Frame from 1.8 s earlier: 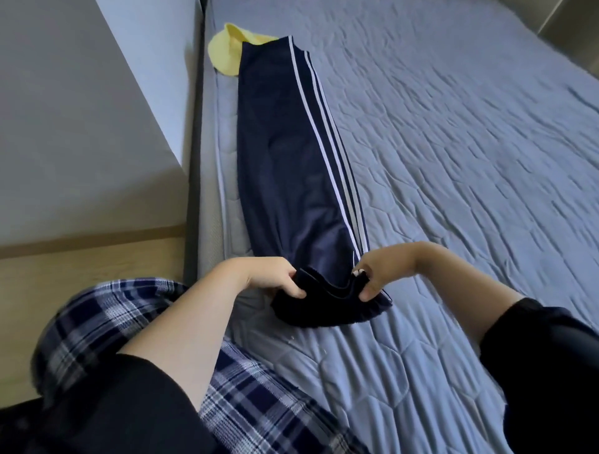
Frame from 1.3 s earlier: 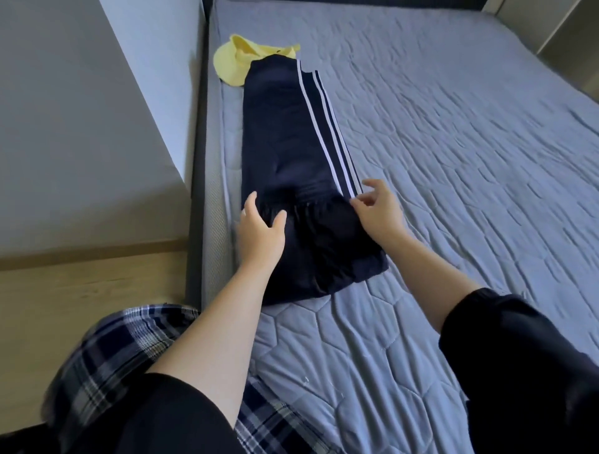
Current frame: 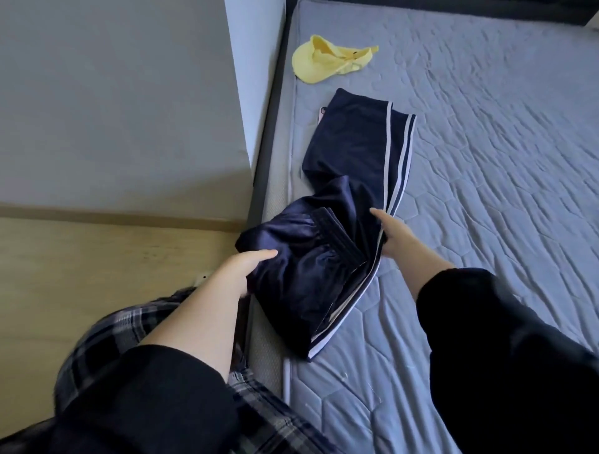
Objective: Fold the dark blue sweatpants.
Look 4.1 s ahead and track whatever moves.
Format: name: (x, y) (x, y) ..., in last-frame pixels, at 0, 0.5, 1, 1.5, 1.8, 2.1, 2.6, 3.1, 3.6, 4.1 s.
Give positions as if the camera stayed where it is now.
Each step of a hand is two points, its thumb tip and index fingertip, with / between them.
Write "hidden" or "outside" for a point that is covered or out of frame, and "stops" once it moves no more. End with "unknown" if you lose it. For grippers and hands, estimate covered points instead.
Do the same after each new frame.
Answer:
dark blue sweatpants with white stripes: (332, 225) (418, 205) (453, 176) (384, 243) (370, 243) (366, 249) (384, 239) (391, 262) (397, 259) (400, 266)
left hand: (282, 253)/(280, 262) (380, 197)/(380, 191) (370, 118)/(373, 117) (332, 226)/(347, 189) (419, 305)/(414, 263) (383, 293)/(406, 267) (364, 277)/(391, 249) (372, 295)/(391, 266) (368, 287)/(393, 280) (383, 318)/(383, 315)
right hand: (364, 212)/(361, 216) (504, 184)/(499, 177) (566, 203)/(547, 203) (408, 258)/(409, 268) (495, 262)/(528, 273) (483, 273)/(470, 249) (581, 236)/(557, 233) (542, 332)/(567, 314) (523, 339)/(517, 327) (473, 347)/(463, 324)

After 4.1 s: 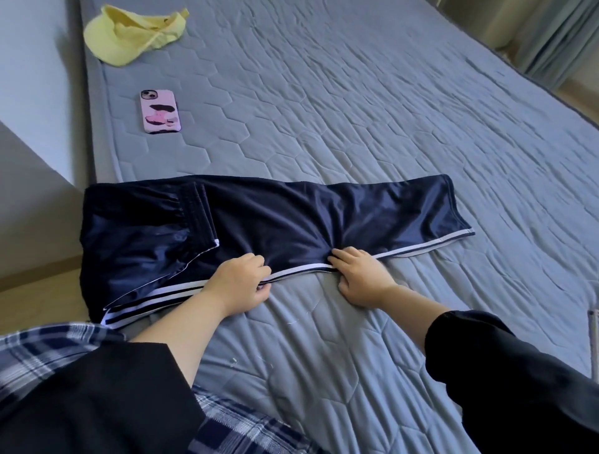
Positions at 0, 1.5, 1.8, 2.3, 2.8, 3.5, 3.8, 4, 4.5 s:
dark blue sweatpants with white stripes: (262, 234) (275, 226) (262, 214) (249, 217) (278, 225) (293, 220) (278, 227) (251, 227) (222, 221)
left hand: (261, 289)/(256, 287) (144, 244)/(129, 251) (149, 253)/(133, 258) (136, 258)/(135, 261) (142, 221)/(147, 224) (232, 221)/(245, 209) (176, 229)/(187, 223) (163, 232)/(175, 229) (136, 221)/(152, 228)
right hand: (344, 278)/(335, 261) (231, 222)/(231, 185) (173, 212)/(175, 188) (164, 202)/(166, 171) (239, 232)/(249, 213) (280, 177)/(282, 188) (240, 190)/(241, 193) (181, 172)/(179, 174) (166, 164)/(162, 169)

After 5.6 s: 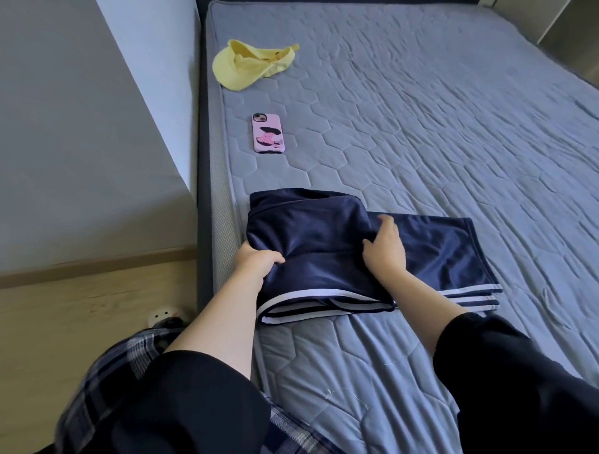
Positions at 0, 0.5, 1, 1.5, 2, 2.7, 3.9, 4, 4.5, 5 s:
dark blue sweatpants with white stripes: (342, 257) (325, 246) (377, 241) (375, 251) (330, 243) (321, 246) (323, 259) (325, 258) (320, 265) (324, 269)
left hand: (283, 259)/(263, 246) (239, 231)/(225, 210) (371, 203)/(373, 191) (350, 276)/(342, 263) (302, 238)/(298, 235) (298, 299)/(298, 299) (284, 214)/(277, 191) (294, 214)/(292, 194) (281, 216)/(274, 214) (287, 204)/(278, 209)
right hand: (366, 239)/(377, 221) (286, 254)/(299, 232) (424, 196)/(395, 209) (399, 249)/(399, 239) (376, 225)/(379, 204) (339, 205)/(348, 215) (343, 210)/(351, 212) (344, 223)/(352, 224) (338, 221)/(342, 223) (339, 211)/(350, 218)

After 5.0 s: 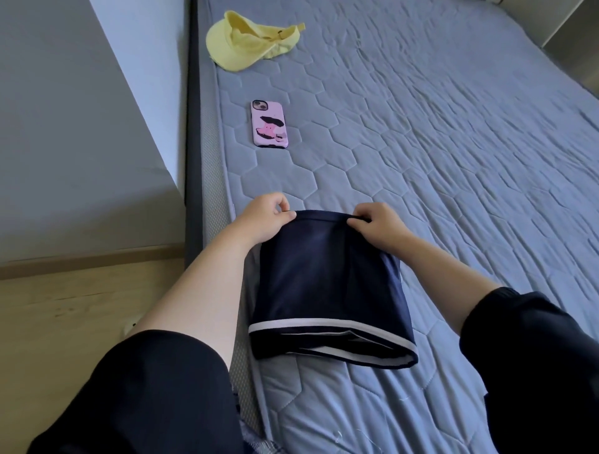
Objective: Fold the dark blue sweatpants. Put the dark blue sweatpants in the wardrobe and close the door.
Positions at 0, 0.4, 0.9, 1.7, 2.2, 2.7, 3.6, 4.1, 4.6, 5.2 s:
dark blue sweatpants with white stripes: (331, 286) (328, 286) (331, 285) (166, 253) outside hidden hidden hidden hidden hidden
left hand: (292, 210)/(283, 216) (295, 218)/(273, 234) (291, 262)/(285, 234) (71, 270)/(125, 271) outside unknown
right hand: (349, 220)/(363, 229) (362, 243)/(386, 238) (372, 284)/(361, 279) (202, 192)/(191, 208) outside unknown

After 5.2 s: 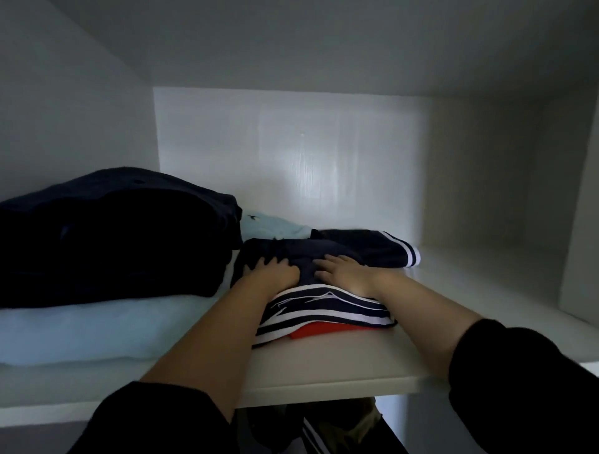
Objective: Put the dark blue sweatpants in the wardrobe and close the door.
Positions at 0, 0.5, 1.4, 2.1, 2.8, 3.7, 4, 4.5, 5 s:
dark blue sweatpants with white stripes: (311, 286) (307, 278) (288, 279) (288, 279) (288, 279) (288, 279) (288, 279) (288, 279) hidden
white wardrobe door with black knob: outside outside outside outside outside outside outside outside (193, 346)
left hand: (293, 277)/(282, 269) (319, 285)/(305, 266) unknown
right hand: (318, 272)/(315, 260) (362, 292)/(360, 273) unknown

